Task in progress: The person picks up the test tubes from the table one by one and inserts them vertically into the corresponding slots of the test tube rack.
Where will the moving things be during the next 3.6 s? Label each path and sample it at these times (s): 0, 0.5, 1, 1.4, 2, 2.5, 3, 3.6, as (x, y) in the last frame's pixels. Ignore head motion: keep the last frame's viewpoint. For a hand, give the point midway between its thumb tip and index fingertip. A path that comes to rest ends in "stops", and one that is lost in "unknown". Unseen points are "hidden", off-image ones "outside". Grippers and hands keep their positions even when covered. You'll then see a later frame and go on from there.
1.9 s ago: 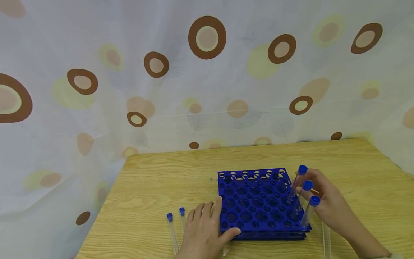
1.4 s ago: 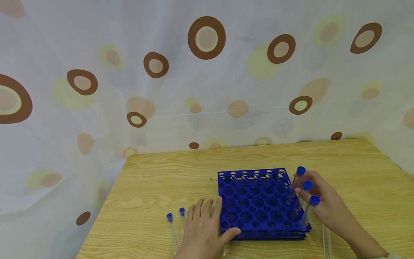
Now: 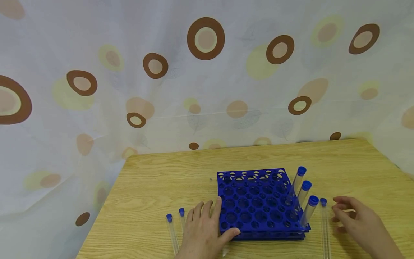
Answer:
clear test tube with blue cap: (325, 230) (325, 230) (325, 230) (327, 231) (327, 228) (323, 214) (315, 193) (304, 172)
right hand: (332, 198) (324, 207) (321, 209) (324, 210) (323, 205) (315, 189) (309, 171) (307, 157)

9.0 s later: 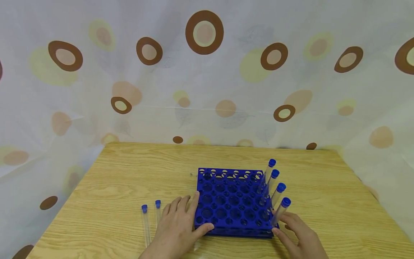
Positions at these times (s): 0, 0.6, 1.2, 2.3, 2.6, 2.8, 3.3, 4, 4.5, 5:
clear test tube with blue cap: (147, 234) (147, 234) (147, 234) (145, 237) (147, 235) (148, 232) (166, 226) (205, 212) (239, 205) (260, 206)
left hand: (211, 204) (198, 203) (157, 206) (151, 223) (152, 219) (155, 212) (174, 204) (212, 191) (245, 191) (265, 196)

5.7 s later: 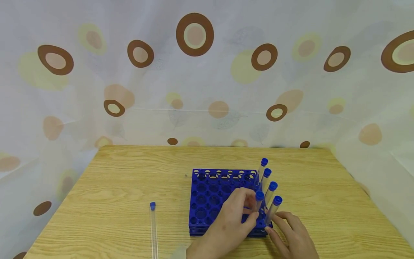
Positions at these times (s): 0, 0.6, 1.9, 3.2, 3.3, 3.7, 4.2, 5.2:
clear test tube with blue cap: (154, 232) (154, 232) (154, 232) (154, 232) (151, 231) (151, 232) (160, 230) (196, 196)
left hand: (261, 203) (261, 208) (204, 192) (163, 216) (163, 220) (164, 222) (173, 213) (208, 179)

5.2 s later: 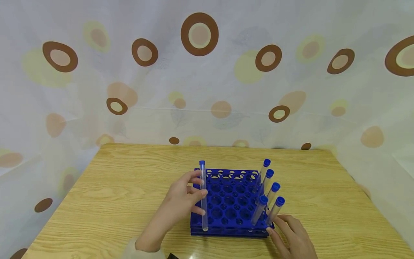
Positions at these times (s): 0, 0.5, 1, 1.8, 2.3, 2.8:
clear test tube with blue cap: (204, 196) (233, 184) (253, 185) (255, 194) (256, 197) (256, 197)
left hand: (210, 179) (238, 176) (257, 179) (260, 191) (260, 194) (259, 195)

